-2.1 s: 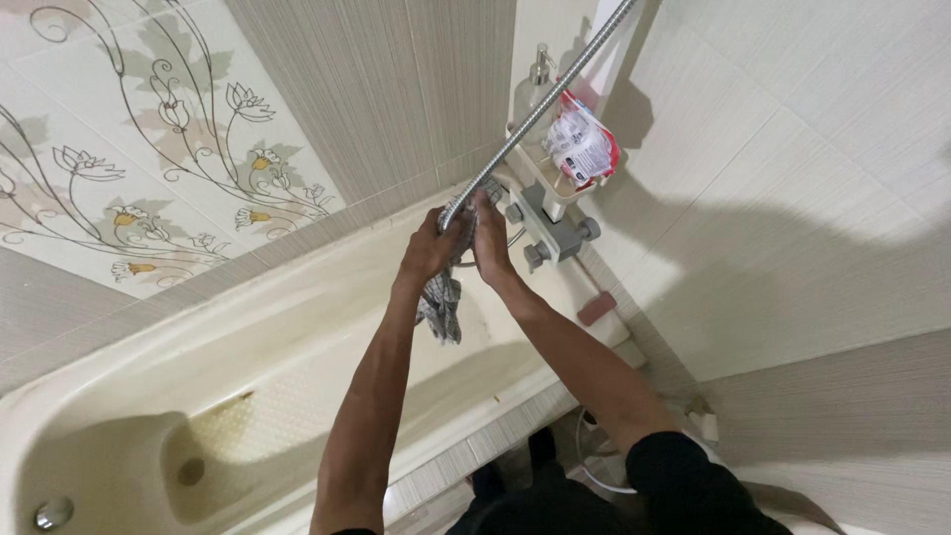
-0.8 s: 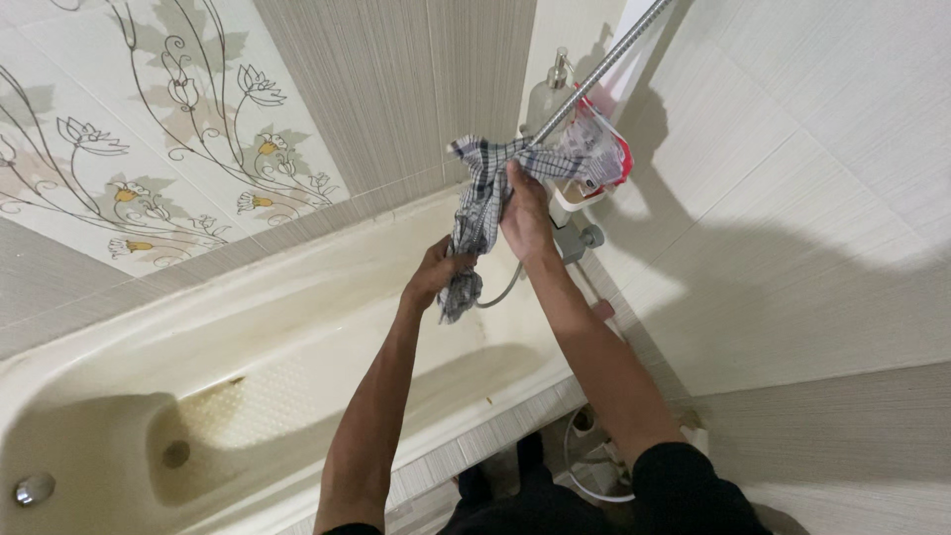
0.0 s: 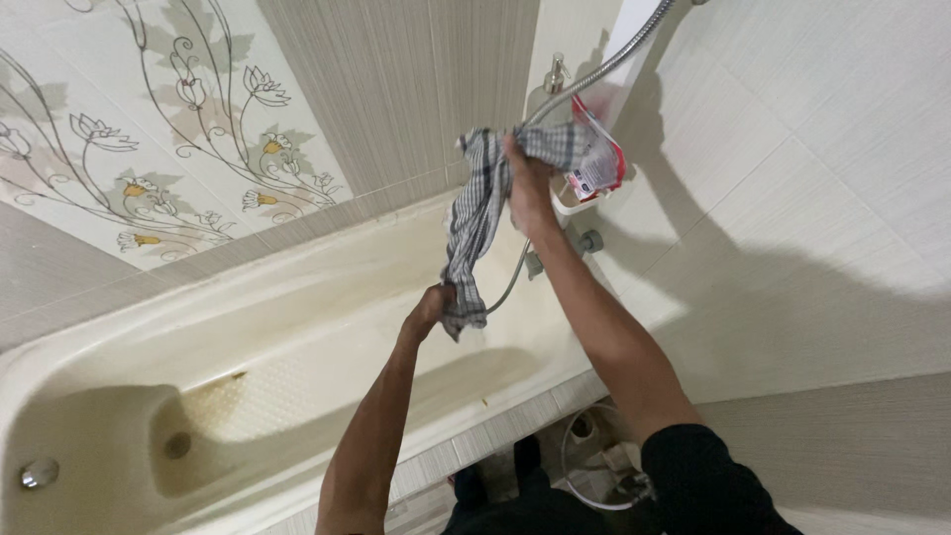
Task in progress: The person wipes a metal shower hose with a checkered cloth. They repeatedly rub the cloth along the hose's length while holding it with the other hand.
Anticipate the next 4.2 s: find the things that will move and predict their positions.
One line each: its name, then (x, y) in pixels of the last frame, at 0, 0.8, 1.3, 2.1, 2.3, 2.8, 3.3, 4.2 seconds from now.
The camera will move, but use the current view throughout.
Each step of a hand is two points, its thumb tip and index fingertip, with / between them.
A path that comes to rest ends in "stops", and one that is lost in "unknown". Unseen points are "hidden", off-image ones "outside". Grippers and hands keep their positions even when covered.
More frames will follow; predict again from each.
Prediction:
gray checkered cloth: (478, 205) (426, 307) (467, 335) (479, 352) (499, 346) (458, 280) (495, 305) (514, 317)
metal shower hose: (473, 238) (459, 264) (482, 261) (456, 209) (474, 216) (439, 187) (454, 181) (442, 199)
left hand: (450, 289)/(461, 295) (393, 297)/(370, 265) (481, 271)/(484, 270) (456, 210)/(459, 207) (478, 218)/(479, 216) (455, 179)/(461, 180) (473, 177)/(477, 176) (459, 195)/(465, 190)
right hand: (510, 143)/(508, 144) (426, 287)/(422, 291) (444, 332)/(436, 314) (462, 349)/(462, 334) (472, 325)/(480, 326) (442, 287)/(445, 289) (474, 299)/(478, 302) (488, 301)/(482, 302)

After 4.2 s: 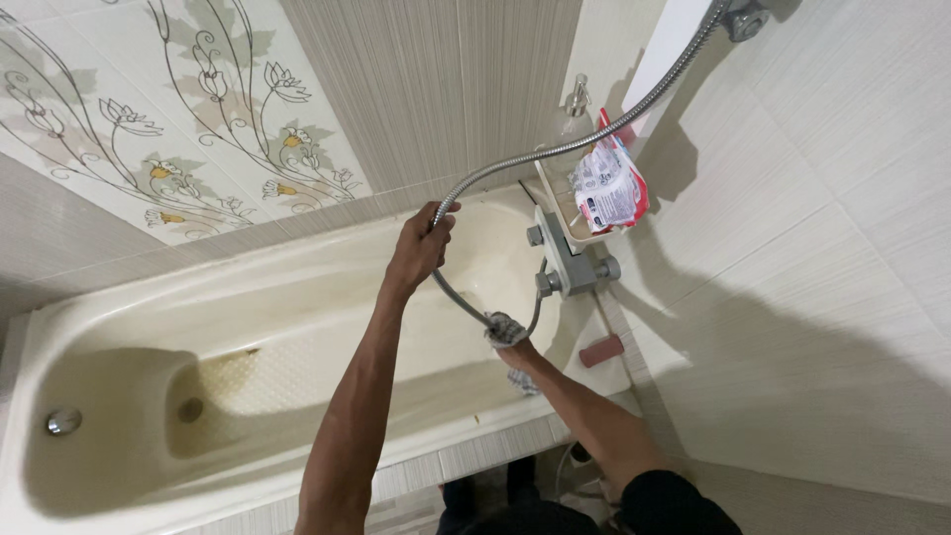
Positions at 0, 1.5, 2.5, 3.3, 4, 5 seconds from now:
gray checkered cloth: (507, 337) (461, 242) (452, 234) (493, 207) (622, 133) (672, 64)
metal shower hose: (441, 213) (473, 192) (460, 189) (505, 172) (622, 178) (613, 188)
left hand: (450, 217)/(458, 211) (466, 272)/(471, 256) (437, 209)/(461, 214) (485, 186)/(501, 201) (634, 134)/(646, 135) (704, 68)/(685, 93)
right hand: (482, 318)/(476, 317) (465, 216)/(466, 217) (490, 288)/(479, 302) (512, 228)/(493, 238) (632, 194)/(600, 192) (583, 227)/(570, 249)

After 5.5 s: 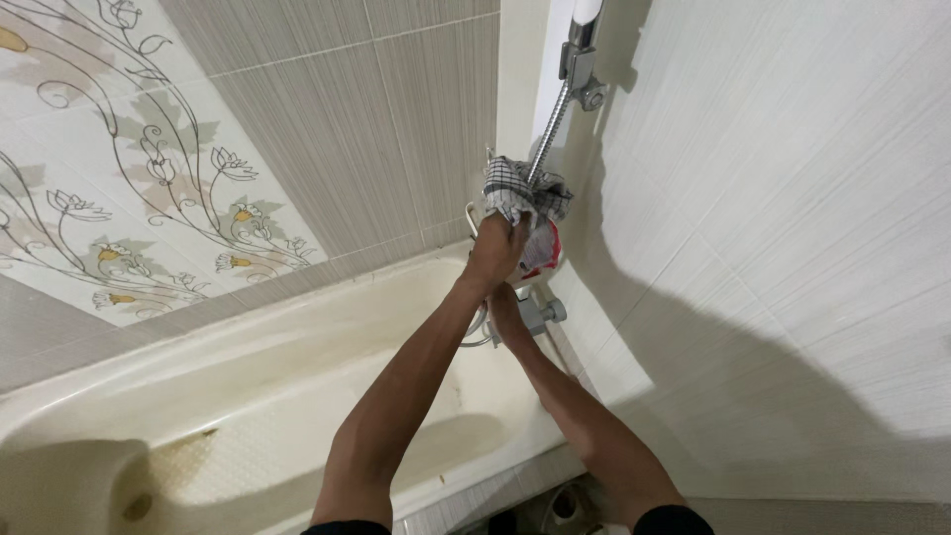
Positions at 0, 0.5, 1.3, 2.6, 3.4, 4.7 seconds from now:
gray checkered cloth: (519, 193) (496, 214) (434, 302) (500, 212) (479, 125) (549, 198)
metal shower hose: (513, 223) (504, 220) (460, 275) (499, 244) (521, 250) (487, 260)
left hand: (527, 218)/(526, 217) (495, 255)/(489, 256) (433, 321)/(425, 340) (513, 208)/(506, 227) (525, 137)/(509, 126) (560, 118)/(536, 95)
right hand: (486, 279)/(481, 295) (445, 312)/(443, 315) (398, 348)/(400, 345) (480, 280)/(477, 279) (490, 306)/(502, 280) (470, 283)/(464, 288)

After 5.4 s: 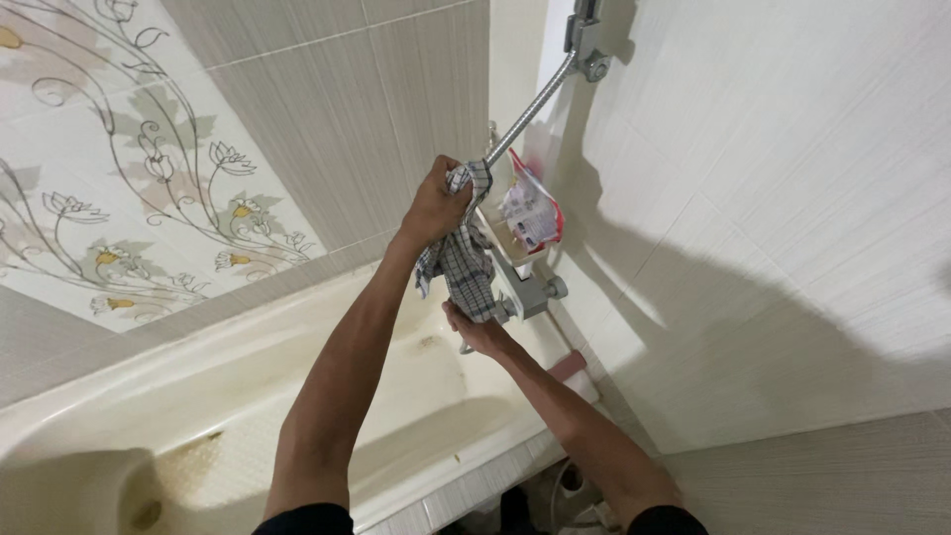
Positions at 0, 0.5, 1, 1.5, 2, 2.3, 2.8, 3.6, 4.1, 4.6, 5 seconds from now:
gray checkered cloth: (462, 250) (434, 298) (421, 333) (396, 377) (397, 397) (393, 396) (376, 385) (376, 349) (409, 326) (385, 374) (395, 356)
metal shower hose: (464, 208) (455, 222) (446, 253) (423, 290) (418, 307) (420, 314) (401, 311) (444, 288) (472, 273) (451, 283) (420, 274)
left hand: (470, 185)/(460, 174) (437, 244)/(431, 236) (425, 280)/(421, 275) (396, 321)/(393, 314) (392, 342)/(387, 341) (393, 351)/(385, 343) (376, 353)/(367, 342) (379, 293)/(350, 294) (431, 266)/(414, 230) (402, 297)/(398, 315) (385, 287)/(394, 300)
right hand: (445, 305)/(456, 323) (438, 342)/(432, 330) (428, 382)/(419, 368) (422, 391)/(420, 377) (423, 398)/(414, 361) (406, 379)/(401, 334) (388, 316)/(376, 312) (429, 290)/(429, 285) (450, 291)/(443, 286) (429, 289)/(429, 295) (400, 280)/(403, 287)

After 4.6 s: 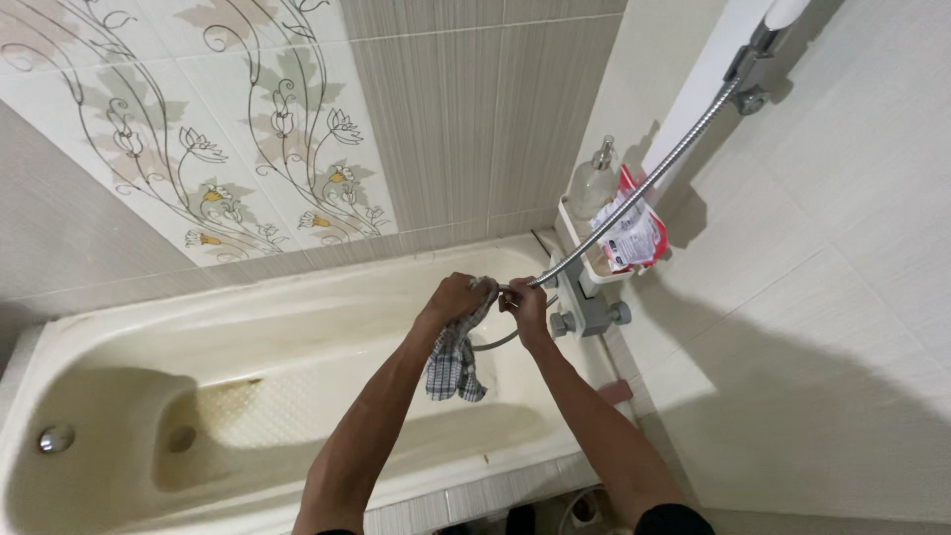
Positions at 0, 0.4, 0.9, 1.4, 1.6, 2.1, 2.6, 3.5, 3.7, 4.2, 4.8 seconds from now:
gray checkered cloth: (455, 352) (467, 338) (427, 371) (489, 341) (480, 355) (476, 337) (472, 343) (483, 351) (461, 373) (517, 331) (471, 367)
metal shower hose: (538, 281) (509, 266) (523, 266) (523, 263) (544, 254) (511, 269) (564, 222) (557, 227) (542, 237) (544, 249) (566, 239)
left hand: (489, 283)/(477, 299) (475, 270)/(476, 283) (434, 302)/(429, 328) (482, 276)/(486, 293) (480, 290)/(477, 315) (472, 277)/(478, 281) (466, 283)/(466, 300) (469, 299)/(477, 305) (456, 320)/(463, 324) (501, 277)/(510, 277) (464, 310)/(476, 316)
right hand: (515, 282)/(513, 287) (489, 266)/(489, 274) (509, 261)/(510, 265) (500, 270)/(500, 274) (527, 253)/(527, 257) (483, 279)/(486, 286) (556, 215)/(555, 223) (546, 222)/(547, 226) (535, 232)/(534, 236) (523, 256)/(519, 259) (589, 207)/(574, 222)

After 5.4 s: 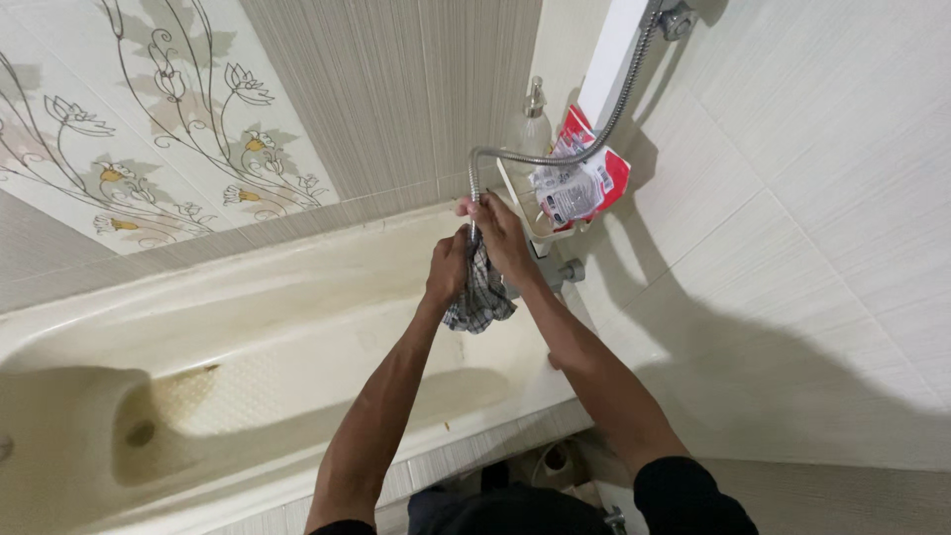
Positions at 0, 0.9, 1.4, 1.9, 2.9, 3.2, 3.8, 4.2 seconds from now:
gray checkered cloth: (480, 294) (485, 295) (489, 299) (472, 316) (441, 286) (434, 299) (423, 273) (432, 296)
metal shower hose: (475, 193) (479, 188) (466, 196) (453, 174) (416, 198) (411, 199) (396, 185) (407, 200)
left hand: (460, 227)/(473, 244) (457, 234)/(471, 245) (467, 233)/(481, 245) (463, 268)/(485, 284) (427, 206)/(433, 194) (421, 208)/(425, 203) (408, 200)/(410, 192) (418, 215)/(417, 209)
right hand: (473, 207)/(463, 205) (481, 199)/(475, 194) (472, 208)/(465, 208) (457, 195)/(450, 188) (442, 252)/(434, 221) (427, 255)/(413, 246) (420, 250)/(420, 227) (442, 266)/(425, 252)

